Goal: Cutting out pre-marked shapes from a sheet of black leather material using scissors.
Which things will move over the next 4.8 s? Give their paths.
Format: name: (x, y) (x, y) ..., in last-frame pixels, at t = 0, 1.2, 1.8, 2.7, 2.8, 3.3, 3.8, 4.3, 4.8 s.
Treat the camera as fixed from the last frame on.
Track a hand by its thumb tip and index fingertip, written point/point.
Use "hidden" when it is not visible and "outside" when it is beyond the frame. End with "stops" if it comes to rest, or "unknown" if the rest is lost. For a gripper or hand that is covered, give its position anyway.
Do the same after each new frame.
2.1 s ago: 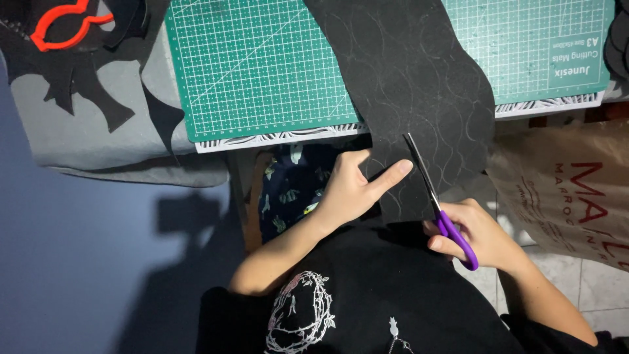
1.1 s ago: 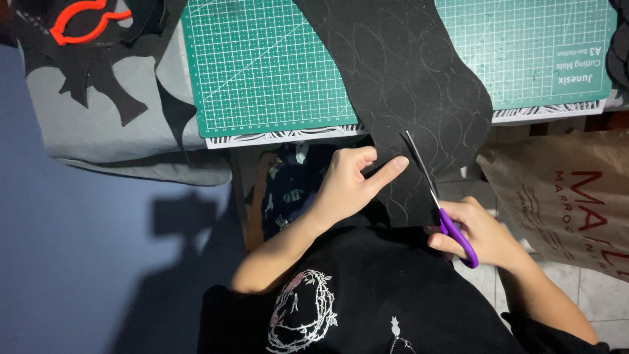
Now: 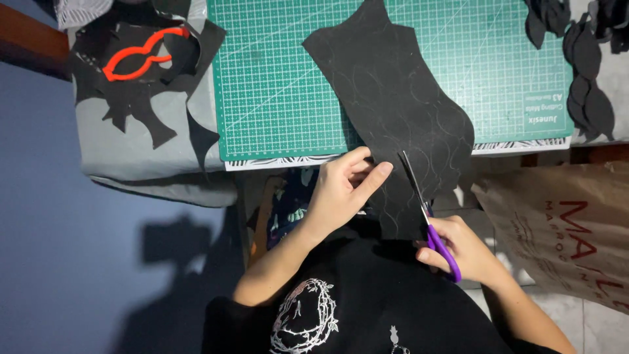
purple-handled scissors: (428, 220) (421, 214) (421, 210) (416, 207) (416, 205) (414, 208) (415, 201) (420, 202) (422, 204)
large marked black leather sheet: (398, 113) (409, 110) (410, 111) (406, 113) (407, 113) (407, 114) (411, 115) (417, 118) (420, 119)
left hand: (383, 170)/(376, 169) (390, 153)/(376, 123) (392, 159)/(382, 118) (387, 163)/(376, 128) (384, 163)/(375, 128) (390, 167)/(379, 126) (388, 162)/(380, 127) (386, 163)/(380, 127) (391, 163)/(388, 122)
right hand: (413, 258)/(437, 256) (405, 252)/(422, 244) (404, 249)/(417, 244) (400, 248)/(413, 239) (402, 248)/(414, 237) (403, 251)/(420, 244) (405, 246)/(416, 234) (408, 246)/(422, 238) (408, 245)/(425, 237)

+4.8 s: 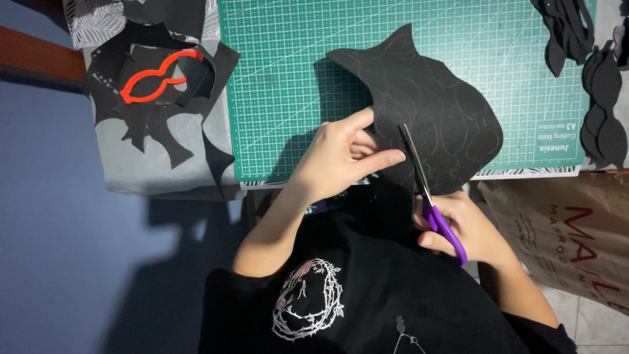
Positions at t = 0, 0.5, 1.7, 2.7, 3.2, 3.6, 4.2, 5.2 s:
purple-handled scissors: (429, 200) (428, 195) (424, 202) (420, 208) (413, 203) (409, 199) (405, 196) (414, 195)
large marked black leather sheet: (427, 113) (421, 108) (414, 115) (417, 117) (411, 116) (412, 114) (408, 114) (428, 119)
left hand: (397, 157)/(394, 116) (376, 200)/(379, 208) (367, 270)/(316, 270) (388, 157)/(367, 101) (388, 161)/(374, 98) (389, 163)/(373, 101) (394, 147)/(385, 114) (396, 149)/(401, 139)
right hand: (414, 241)/(431, 233) (415, 236)/(429, 230) (411, 243)/(425, 237) (406, 249)/(420, 240) (401, 249)/(408, 233) (397, 244)/(399, 234) (391, 237)/(400, 229) (404, 239)/(399, 227)

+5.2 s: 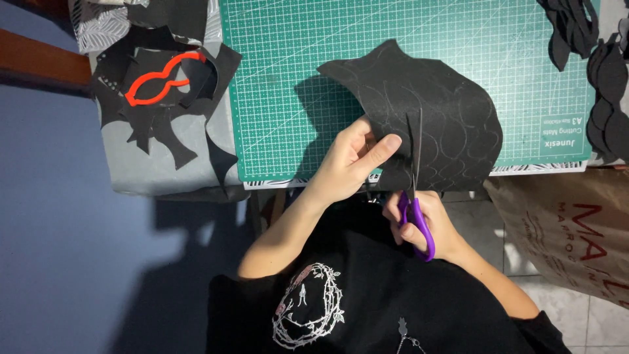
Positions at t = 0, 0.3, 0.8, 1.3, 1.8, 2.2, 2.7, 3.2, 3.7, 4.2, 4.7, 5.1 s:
large marked black leather sheet: (425, 115) (428, 106) (429, 120) (413, 121) (418, 114) (424, 111) (431, 111) (421, 114) (437, 104) (436, 104) (433, 110) (437, 113)
left hand: (394, 145)/(399, 135) (387, 142)/(394, 136) (392, 149)/(403, 145) (388, 140)/(395, 143) (390, 139)/(394, 155) (389, 142)/(394, 156) (395, 151)/(398, 163) (399, 129)/(397, 147) (401, 134)/(406, 149) (397, 136)/(398, 153) (387, 127)/(391, 139) (393, 133)/(394, 148)
right hand: (403, 234)/(399, 223) (398, 234)/(401, 227) (408, 238)/(410, 226) (404, 237)/(417, 231) (402, 240)/(406, 225) (397, 239)/(404, 230) (397, 235)/(403, 226) (394, 234)/(400, 227) (400, 232)/(395, 221) (394, 228)/(397, 225) (394, 228)/(394, 223) (398, 228)/(395, 220)

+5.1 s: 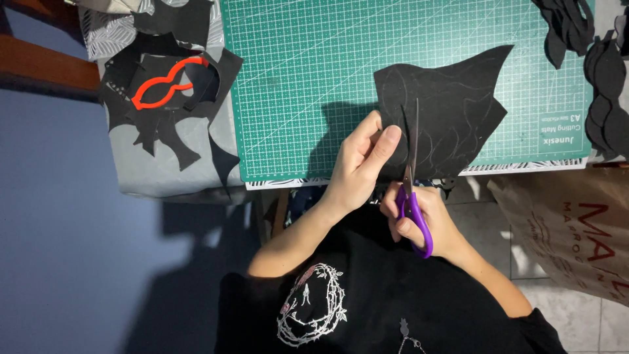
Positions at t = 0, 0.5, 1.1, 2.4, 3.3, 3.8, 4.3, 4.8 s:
purple-handled scissors: (409, 184) (416, 177) (415, 175) (427, 162) (459, 10) (582, 35) (495, 103) (494, 103)
large marked black leather sheet: (438, 113) (446, 118) (447, 118) (460, 131) (460, 110) (457, 57) stops
left hand: (393, 133)/(394, 149) (394, 138)/(400, 146) (403, 129)/(408, 139) (406, 130)/(414, 143) outside outside (388, 180)/(388, 190) (411, 187)/(429, 178)
right hand: (398, 228)/(397, 220) (413, 233)/(400, 217) (403, 220)/(400, 217) (413, 204)/(411, 204) outside/(428, 25) (526, 63)/(530, 73) (448, 133)/(489, 120) (440, 143)/(470, 130)

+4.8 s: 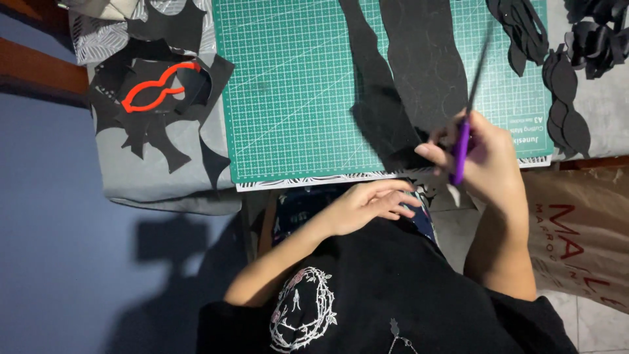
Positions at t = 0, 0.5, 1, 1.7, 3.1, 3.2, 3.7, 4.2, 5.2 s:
purple-handled scissors: (468, 113) (468, 103) (474, 120) (409, 177) (408, 180) (409, 181) (407, 175) (408, 173) (409, 170)
narrow black leather strip: (378, 98) (378, 101) (377, 86) (379, 81) (363, 79) (362, 80) (366, 87) stops
left hand: (395, 195)/(412, 185) (383, 149)/(380, 131) (388, 132)/(369, 133) (394, 129)/(387, 111) (384, 124)/(368, 108) (383, 124)/(368, 110) (384, 130)/(370, 113) (387, 135)/(375, 121) (388, 137)/(374, 120)
right hand: (420, 151)/(448, 139) (416, 144)/(445, 131) (420, 159)/(437, 148) (392, 233)/(392, 206) (390, 233)/(395, 208) (391, 233)/(396, 209) (387, 227)/(399, 205) (386, 227)/(397, 198) (387, 220)/(403, 204)

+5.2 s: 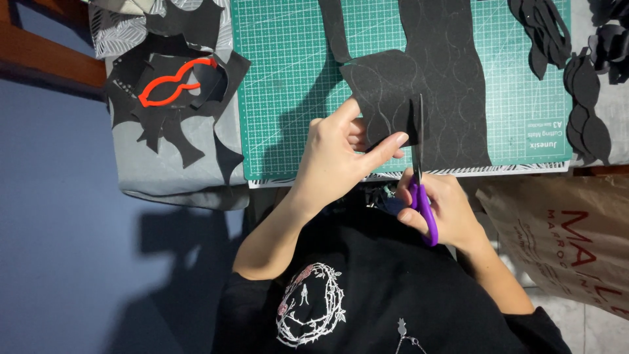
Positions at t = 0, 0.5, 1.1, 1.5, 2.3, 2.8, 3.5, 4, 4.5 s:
narrow black leather strip: (380, 90) (384, 94) (381, 97) (375, 108) (370, 108) stops
left hand: (399, 138)/(386, 121) (399, 140)/(385, 117) (406, 141)/(385, 123) (411, 146)/(397, 147) (402, 149)/(386, 128) (401, 150)/(383, 124) (400, 156)/(384, 131) (393, 158)/(380, 129) (386, 157)/(368, 122)
right hand: (395, 222)/(410, 206) (394, 223)/(410, 210) (400, 228)/(395, 207) (402, 227)/(392, 207) (403, 229)/(396, 210) (403, 234)/(404, 217) (413, 236)/(408, 215) (404, 236)/(408, 218) (400, 238)/(412, 225)

